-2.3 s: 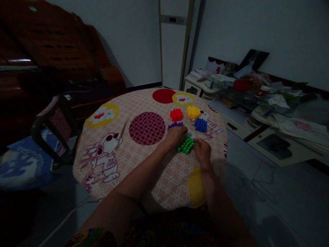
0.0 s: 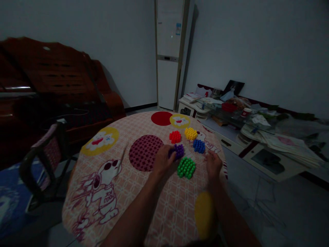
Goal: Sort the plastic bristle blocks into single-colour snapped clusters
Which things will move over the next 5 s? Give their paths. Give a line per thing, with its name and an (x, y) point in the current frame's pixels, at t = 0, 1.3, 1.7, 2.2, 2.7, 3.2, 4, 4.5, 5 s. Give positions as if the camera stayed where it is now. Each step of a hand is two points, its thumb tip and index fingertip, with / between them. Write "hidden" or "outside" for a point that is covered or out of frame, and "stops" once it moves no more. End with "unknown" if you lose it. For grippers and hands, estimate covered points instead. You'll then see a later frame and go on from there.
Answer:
purple bristle block cluster: (178, 151) (146, 146) (148, 143) (147, 135) stops
green bristle block cluster: (187, 167) (187, 167) (187, 167) (160, 174) (162, 175) hidden hidden hidden hidden
blue bristle block cluster: (199, 146) (199, 146) (199, 146) (145, 177) (147, 183) hidden hidden hidden hidden
red bristle block cluster: (175, 137) (175, 137) (165, 139) (152, 159) (160, 137) (160, 137) hidden hidden hidden
yellow bristle block cluster: (191, 134) (190, 134) (172, 137) (151, 147) (157, 146) (154, 147) (155, 141) (155, 141) (158, 156)
left hand: (175, 154)/(176, 149) (136, 147)/(133, 144) (140, 143)/(138, 140) (143, 132)/(144, 132) (160, 155)/(159, 144) (157, 171)/(158, 159) (135, 146)/(127, 140) (125, 147)/(126, 145) (129, 143)/(131, 139)
right hand: (210, 152)/(209, 148) (195, 129)/(197, 127) (171, 134)/(171, 131) (152, 139)/(149, 134) (175, 138)/(173, 137) (171, 140)/(169, 138) (165, 131)/(164, 130) (165, 135)/(162, 135) (162, 137)/(160, 136)

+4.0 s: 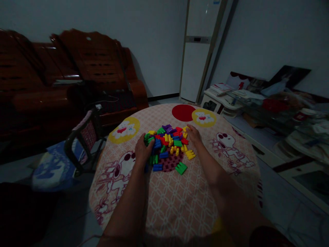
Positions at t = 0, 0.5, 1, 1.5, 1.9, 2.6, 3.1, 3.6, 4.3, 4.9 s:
yellow bristle block cluster: (176, 146) (176, 146) (176, 162) (175, 160) (175, 160) (175, 160) hidden hidden hidden hidden
green bristle block: hidden hidden hidden (148, 141) (148, 138) (150, 134) (177, 137) (187, 135) (198, 133) (197, 133)
left hand: (153, 140)/(146, 133) (144, 141)/(145, 138) (148, 136)/(150, 132) (149, 136)/(148, 133) (144, 136)/(142, 137) (147, 140)/(146, 134) (171, 138)/(171, 133) (174, 139)/(175, 136) (143, 134)/(143, 133) (148, 136)/(148, 130)
right hand: (185, 128)/(185, 126) (185, 134)/(182, 133) (183, 136)/(180, 134) (196, 130)/(196, 130) (196, 132)/(195, 131) (196, 132)/(195, 131) (180, 134)/(178, 135) (187, 131)/(188, 135) (198, 134)/(197, 133) (199, 131)/(199, 130)

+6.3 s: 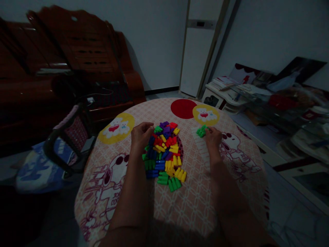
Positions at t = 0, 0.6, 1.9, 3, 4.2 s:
green bristle block: (150, 165) (150, 165) (147, 164) (209, 127) (204, 131)
left hand: (154, 128)/(154, 125) (140, 129)/(140, 126) (137, 130)/(138, 127) (140, 130)/(141, 127) (137, 131)/(138, 128)
right hand: (207, 129)/(205, 129) (206, 128)/(204, 133) (149, 172)/(146, 168) (213, 126)/(210, 124) (166, 144)/(161, 141)

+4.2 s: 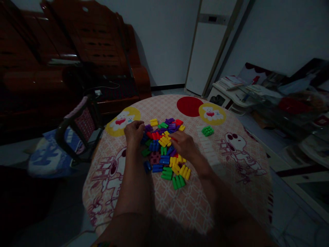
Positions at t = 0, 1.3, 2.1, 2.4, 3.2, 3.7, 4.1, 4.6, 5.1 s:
green bristle block: (146, 153) (147, 151) (176, 138) (198, 124) (211, 129) stops
green bristle block: (163, 126) (163, 126) (163, 126) (163, 126) (163, 126) (165, 126) (166, 125) (180, 126) (183, 127)
left hand: (143, 125)/(144, 123) (151, 146)/(151, 139) (175, 135)/(177, 132) (171, 129)/(171, 127) (164, 127)/(164, 125) (163, 127)/(166, 121) (164, 128)/(165, 127) (180, 130)/(177, 134) (183, 129)/(179, 135)
right hand: (171, 140)/(167, 137) (188, 128)/(184, 130) (177, 138)/(175, 136) (201, 126)/(200, 124) (215, 129)/(213, 128) (214, 125)/(211, 124) (192, 129)/(188, 128) (184, 130)/(184, 129) (184, 131)/(184, 124)

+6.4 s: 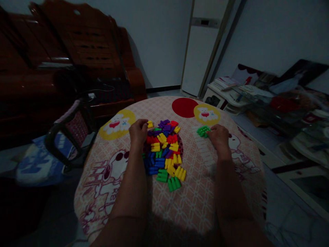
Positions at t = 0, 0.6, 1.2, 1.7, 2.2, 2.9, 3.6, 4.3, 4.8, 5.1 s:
green bristle block: (156, 130) (158, 131) (174, 132) (202, 130) (203, 132) hidden hidden hidden hidden hidden
green bristle block: (159, 154) (159, 154) (159, 154) (159, 154) (159, 154) (157, 154) (187, 131) (199, 133) hidden hidden
green bristle block: (162, 175) (162, 175) (162, 175) (162, 175) (162, 175) (162, 175) (162, 175) (162, 175) (162, 175) (168, 169)
left hand: (146, 125)/(149, 121) (155, 133)/(158, 130) (173, 132)/(173, 128) (166, 128)/(166, 127) (152, 127)/(152, 125) (147, 126)/(147, 124) (149, 126)/(149, 124) (149, 125)/(150, 124) (145, 125)/(147, 124) (146, 125)/(147, 124)
right hand: (207, 132)/(209, 131) (197, 130)/(196, 131) (179, 134)/(177, 133) (205, 133)/(204, 133) (206, 135)/(203, 134) (159, 157)/(157, 158) (188, 130)/(186, 131) (200, 132)/(199, 134) (170, 160)/(169, 162) (158, 174)/(155, 177)

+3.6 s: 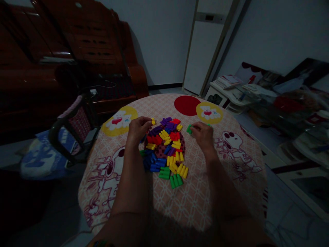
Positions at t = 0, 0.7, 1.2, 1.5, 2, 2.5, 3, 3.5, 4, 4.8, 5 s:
green bristle block: (190, 129) (201, 131) hidden hidden hidden hidden hidden hidden hidden hidden hidden
green bristle block: (164, 173) (164, 173) (164, 173) (170, 167) (179, 156) (187, 146) (212, 137) (213, 134) (213, 135) (211, 134) hidden
left hand: (152, 123)/(152, 121) (152, 122)/(152, 121) (148, 122)/(149, 121) (149, 122)/(149, 121) (150, 122)/(149, 121) (150, 123)/(150, 121) (152, 123)/(151, 122) (150, 123)/(151, 122) (150, 123)/(150, 122) (146, 126)/(146, 126) (147, 137)/(145, 139)
right hand: (190, 128)/(188, 129) (202, 130)/(201, 132) (172, 157)/(172, 159) (161, 171)/(157, 174) (158, 173)/(156, 176) (191, 146)/(187, 145) (218, 136)/(212, 134) (218, 134)/(214, 128) (217, 135)/(214, 129) (217, 132)/(215, 125) (208, 128)/(204, 122)

